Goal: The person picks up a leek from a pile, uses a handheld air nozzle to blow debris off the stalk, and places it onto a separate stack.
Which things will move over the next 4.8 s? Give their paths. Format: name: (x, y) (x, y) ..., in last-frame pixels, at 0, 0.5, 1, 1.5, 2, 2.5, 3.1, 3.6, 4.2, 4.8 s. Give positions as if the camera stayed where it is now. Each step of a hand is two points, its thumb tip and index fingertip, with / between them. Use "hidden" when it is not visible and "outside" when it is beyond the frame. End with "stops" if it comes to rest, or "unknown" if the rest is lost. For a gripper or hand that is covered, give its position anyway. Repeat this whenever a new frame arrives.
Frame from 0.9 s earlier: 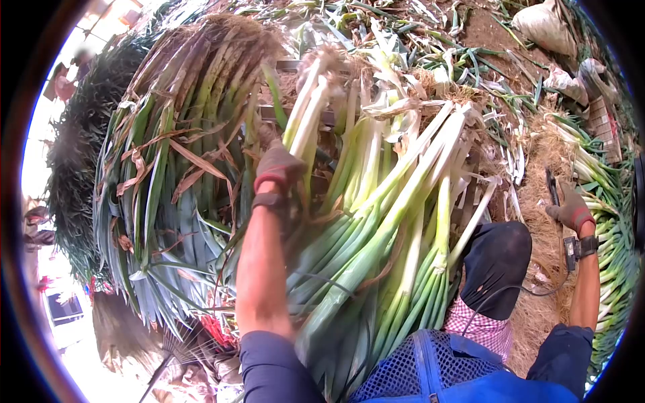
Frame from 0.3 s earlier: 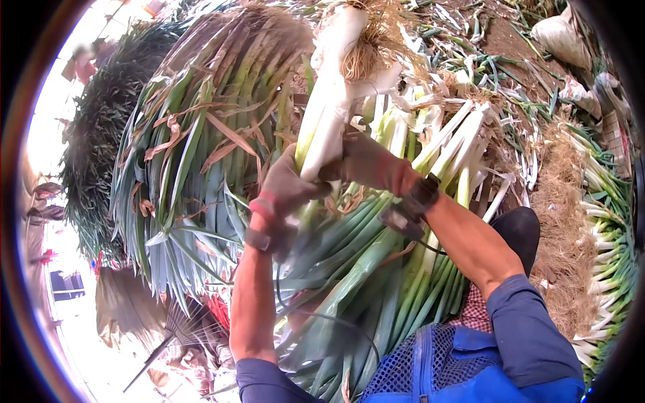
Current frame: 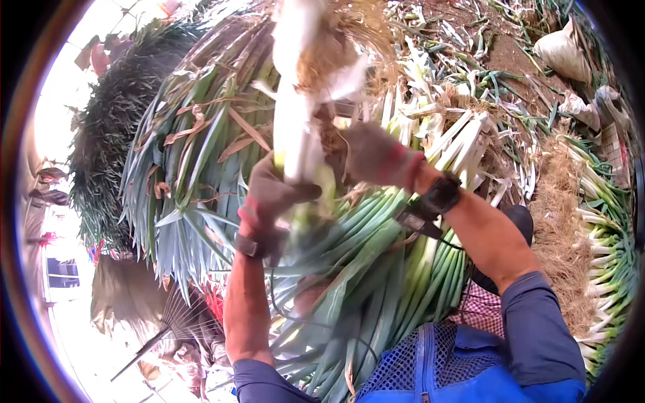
bunch of leeks with white stalks: (298, 166) (268, 209) (299, 256) (324, 270) (374, 255) (343, 264) (355, 275) (373, 273) (381, 276) (369, 285)
small dark-handled hand tool: (552, 248) (544, 281) (544, 281) (544, 281) (544, 281) (544, 281) (544, 281) (544, 281) (544, 281) hidden
handful of dry leek skins: (331, 141) (333, 125) (487, 118) (441, 139) (491, 100) (538, 152) (493, 125) (532, 45) hidden hidden
left hand: (319, 187)/(310, 156) (306, 245)/(294, 187) (327, 304)/(317, 248) (348, 307)/(330, 267) (393, 288)/(360, 258) (363, 295)/(333, 268) (364, 289)/(334, 278) (367, 290)/(349, 278) (372, 289)/(355, 277) (363, 298)/(348, 279)
right hand: (339, 152)/(337, 146) (310, 220)/(325, 199) (497, 165)/(451, 131) (409, 166)/(390, 129) (477, 88)/(479, 71) (530, 154)/(523, 137) (486, 125)/(488, 131) (528, 50)/(525, 26) (514, 92)/(516, 86) (409, 240)/(383, 227)

